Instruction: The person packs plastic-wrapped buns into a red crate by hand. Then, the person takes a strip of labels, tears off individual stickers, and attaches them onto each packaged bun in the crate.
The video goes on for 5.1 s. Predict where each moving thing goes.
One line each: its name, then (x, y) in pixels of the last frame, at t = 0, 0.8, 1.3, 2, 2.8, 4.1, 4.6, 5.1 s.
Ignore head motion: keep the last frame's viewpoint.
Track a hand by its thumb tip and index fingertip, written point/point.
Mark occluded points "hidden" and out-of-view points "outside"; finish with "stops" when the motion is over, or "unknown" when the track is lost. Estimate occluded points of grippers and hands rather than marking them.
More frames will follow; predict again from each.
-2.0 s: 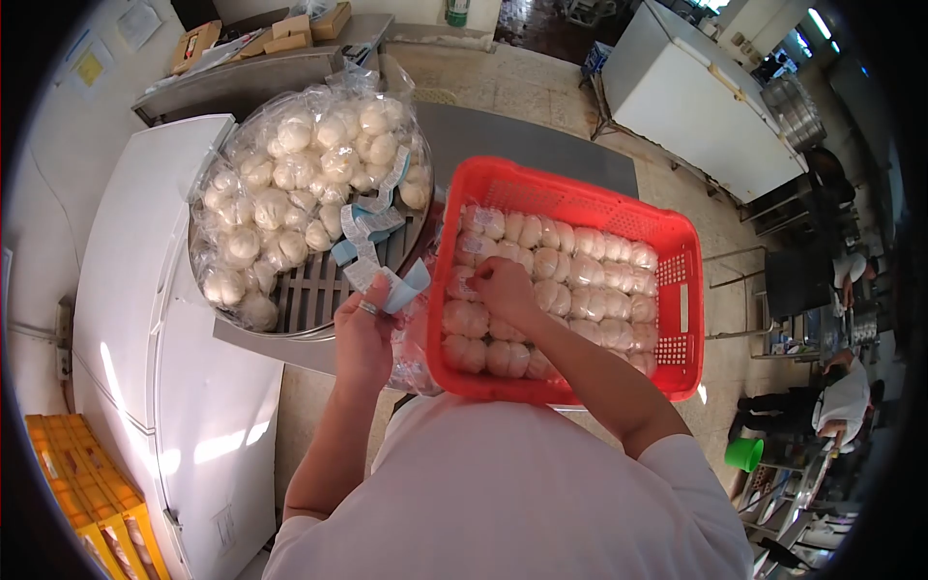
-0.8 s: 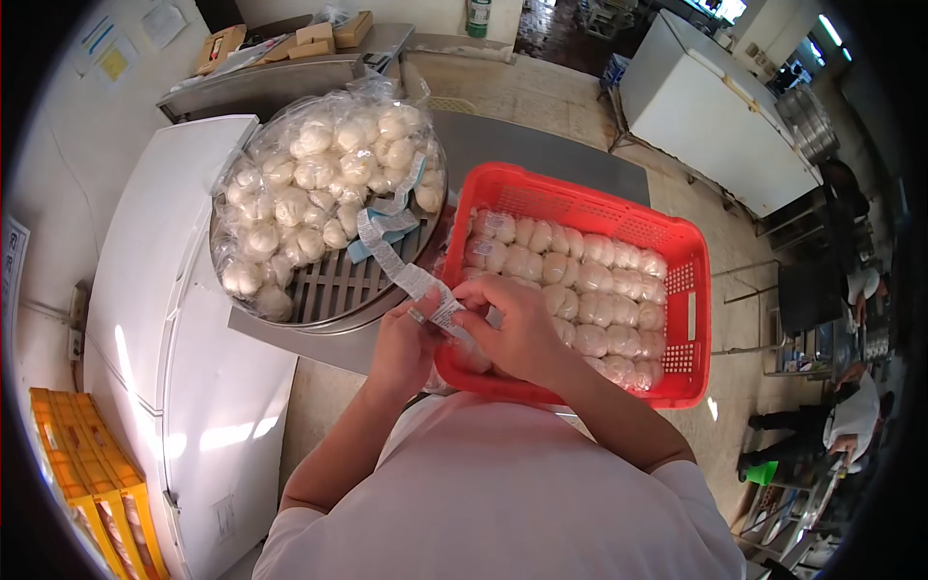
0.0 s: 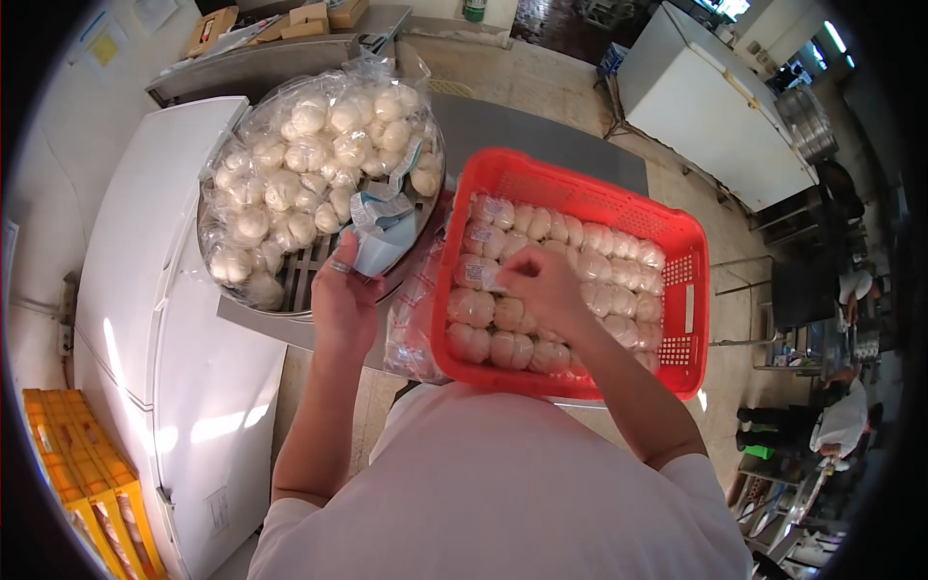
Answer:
strip of white labels on blue backing: (374, 225) (400, 256) (414, 260) (379, 250) (398, 253) (413, 241) (450, 248) (454, 248)
small printed sticker: (492, 275) (474, 307) stops
small printed sticker: hidden hidden hidden (479, 309) (467, 344) stops
left hand: (345, 235)/(364, 236) (426, 274)/(435, 274) (438, 283)/(457, 285) (385, 250)/(403, 262) (431, 266)/(441, 270) (432, 251)/(445, 261) (502, 284)/(501, 291) (494, 276)/(498, 279)
right hand: (503, 279)/(507, 273) (487, 281)/(499, 258) (462, 306)/(466, 285) (489, 313)/(493, 312) (496, 289)/(507, 280) (570, 218)/(574, 212) (552, 217)/(561, 210) (547, 243)/(545, 229)

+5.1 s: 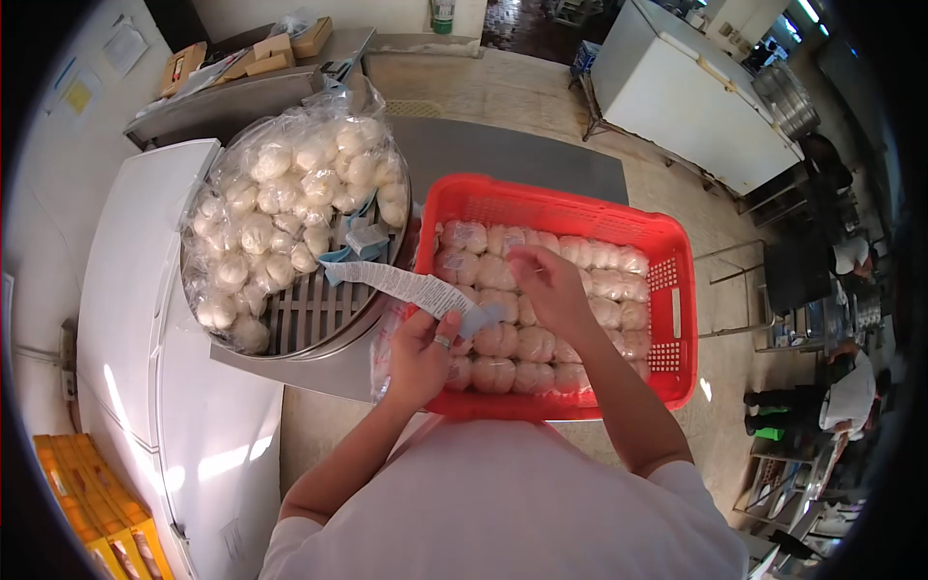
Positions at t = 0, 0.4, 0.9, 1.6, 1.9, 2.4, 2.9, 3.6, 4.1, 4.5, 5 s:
strip of white labels on blue backing: (416, 289) (414, 297) (408, 299) (410, 288) (396, 287) (396, 286) (416, 295) (429, 295) (403, 284) stops
small printed sticker: hidden hidden hidden hidden (531, 243) (508, 269) hidden hidden hidden hidden hidden
left hand: (457, 314)/(463, 315) (440, 305)/(454, 310) (443, 312)/(456, 319) (421, 295)/(436, 291) (406, 298)/(422, 299) (410, 301)/(424, 300) (426, 303)/(438, 302) (457, 307)/(458, 300) (431, 299)/(445, 303) (439, 308)/(450, 312) (437, 296)/(450, 307)
right hand: (512, 271)/(510, 256) (476, 325)/(472, 312) (467, 341)/(468, 313) (477, 338)/(475, 340) (531, 248)/(536, 244) (508, 265)/(526, 258) (516, 275)/(522, 263) (478, 309)/(475, 296) (459, 321)/(460, 307) (457, 328)/(457, 309) (470, 335)/(464, 339)

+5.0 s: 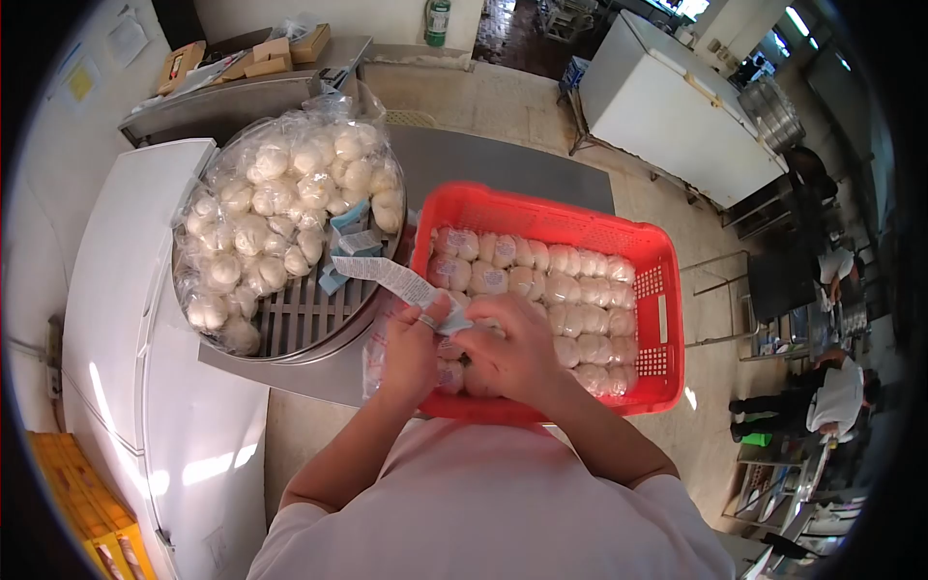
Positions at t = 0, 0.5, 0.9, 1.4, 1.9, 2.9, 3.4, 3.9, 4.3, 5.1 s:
strip of white labels on blue backing: (403, 283) (413, 275) (410, 272) (420, 268) (409, 261) (406, 264) (436, 277) (446, 273) (429, 268) (417, 273)
left hand: (436, 297)/(449, 308) (417, 268)/(433, 287) (400, 263)/(419, 271) (448, 282)/(450, 275) (433, 278)/(445, 283) (414, 260)/(429, 276) (452, 287)/(453, 300) (462, 296)/(468, 297) (434, 276)/(445, 282) (418, 268)/(427, 274)
right hand: (471, 332)/(466, 335) (504, 298)/(506, 299) (491, 311)/(499, 309) (465, 291)/(465, 272) (453, 298)/(452, 284) (499, 339)/(510, 330) (514, 346)/(510, 341) (484, 301)/(488, 294) (470, 306)/(468, 290) (537, 297)/(546, 291)

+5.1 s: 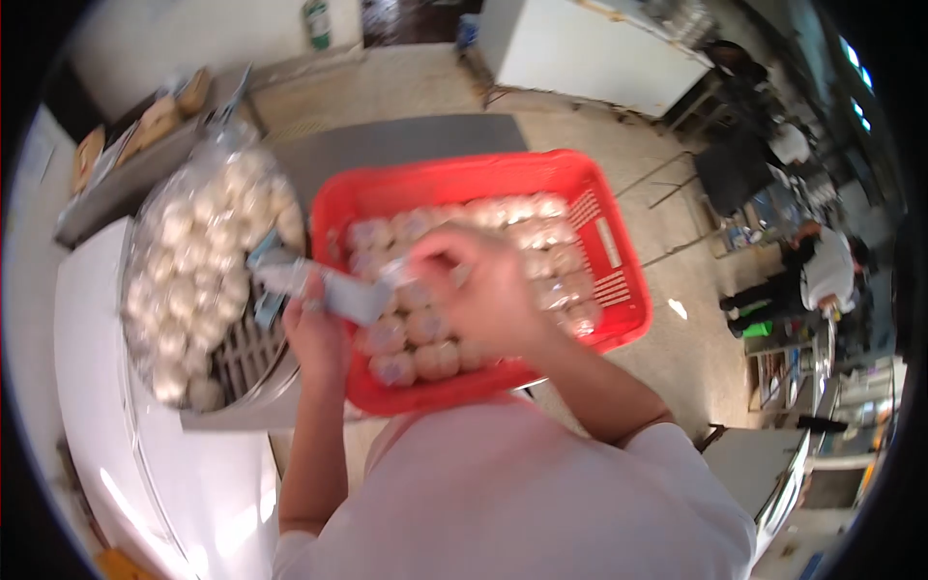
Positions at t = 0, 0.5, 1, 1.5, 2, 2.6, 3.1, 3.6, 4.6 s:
small printed sticker: (397, 271) (437, 360) stops
small printed sticker: hidden hidden hidden hidden hidden (412, 216) (446, 214) (455, 215) (442, 216)
left hand: (311, 276)/(322, 279) (324, 274)/(337, 273) (339, 273)/(346, 275) (320, 278)/(331, 276) (335, 277)/(347, 289) (327, 275)/(345, 283) (346, 276)/(357, 278) (344, 276)/(354, 278) (339, 277)/(357, 276)
right hand: (416, 268)/(420, 259) (437, 355)/(444, 337) (453, 339)/(457, 321) (358, 294)/(357, 282) (365, 304)/(359, 296) (432, 216)/(434, 207) (449, 212)/(461, 197) (457, 206)/(475, 197) (357, 290)/(352, 277)

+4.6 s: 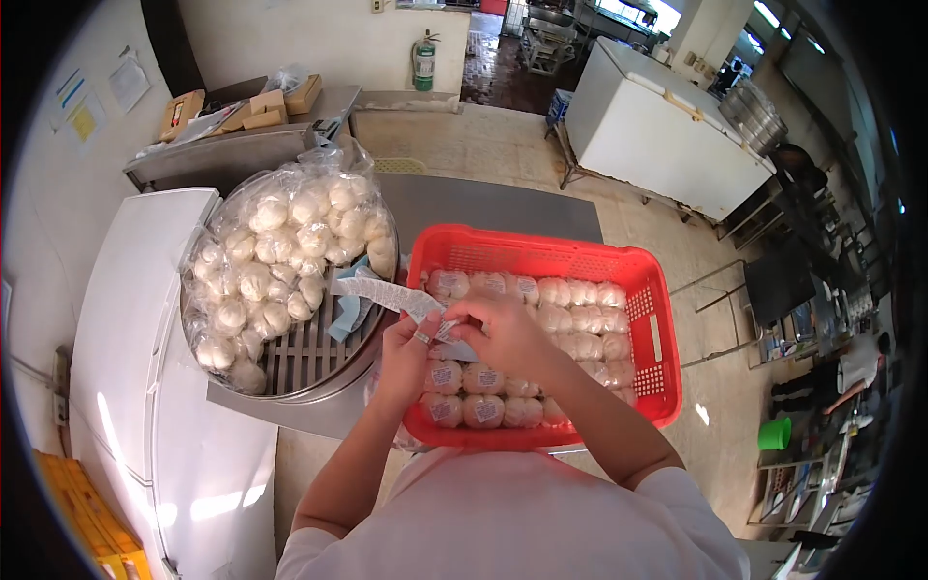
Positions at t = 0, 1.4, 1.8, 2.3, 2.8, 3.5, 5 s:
small printed sticker: hidden (433, 382) (524, 313) stops
left hand: (435, 316)/(450, 319) (431, 309)/(440, 327) (431, 311)/(442, 325) (448, 323)/(454, 323) (429, 313)/(448, 320) (363, 306)/(383, 279) (445, 330)/(451, 317)
right hand: (453, 331)/(453, 319) (456, 387)/(455, 387) (525, 307)/(531, 306) (532, 300)/(543, 293) (456, 333)/(450, 316) (547, 289)/(552, 287) (454, 328)/(455, 316)

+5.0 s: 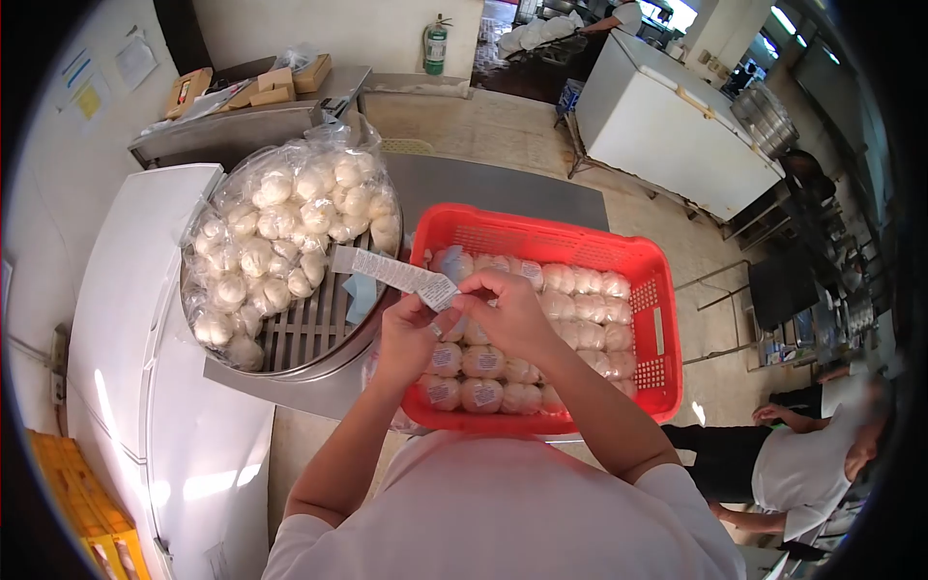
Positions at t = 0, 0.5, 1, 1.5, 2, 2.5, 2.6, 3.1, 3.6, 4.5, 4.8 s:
strip of white labels on blue backing: (412, 280) (401, 278) (405, 281) (407, 285) (422, 288) (403, 284) (401, 286) (402, 287) (404, 286) (423, 285) (446, 293)
small printed sticker: hidden hidden (532, 315) (529, 364) stops
small printed sticker: hidden hidden hidden hidden hidden hidden hidden hidden (503, 325) (528, 395) (528, 395)
left hand: (447, 309)/(453, 296) (432, 290)/(446, 304) (405, 280)/(425, 286) (415, 281)/(434, 293) (451, 306)/(452, 296) (428, 285)/(439, 298) (427, 289)/(438, 297) (432, 285)/(444, 306) (416, 274)/(432, 291) (443, 296)/(451, 300) (472, 315)/(474, 301)
right hand: (457, 307)/(458, 295) (459, 315)/(456, 309) (540, 317)/(544, 316) (535, 361)/(557, 342) (504, 323)/(509, 300) (451, 308)/(451, 296) (453, 313)/(453, 298) (453, 315)/(454, 304) (510, 332)/(515, 327) (545, 384)/(558, 368) (483, 309)/(488, 301)

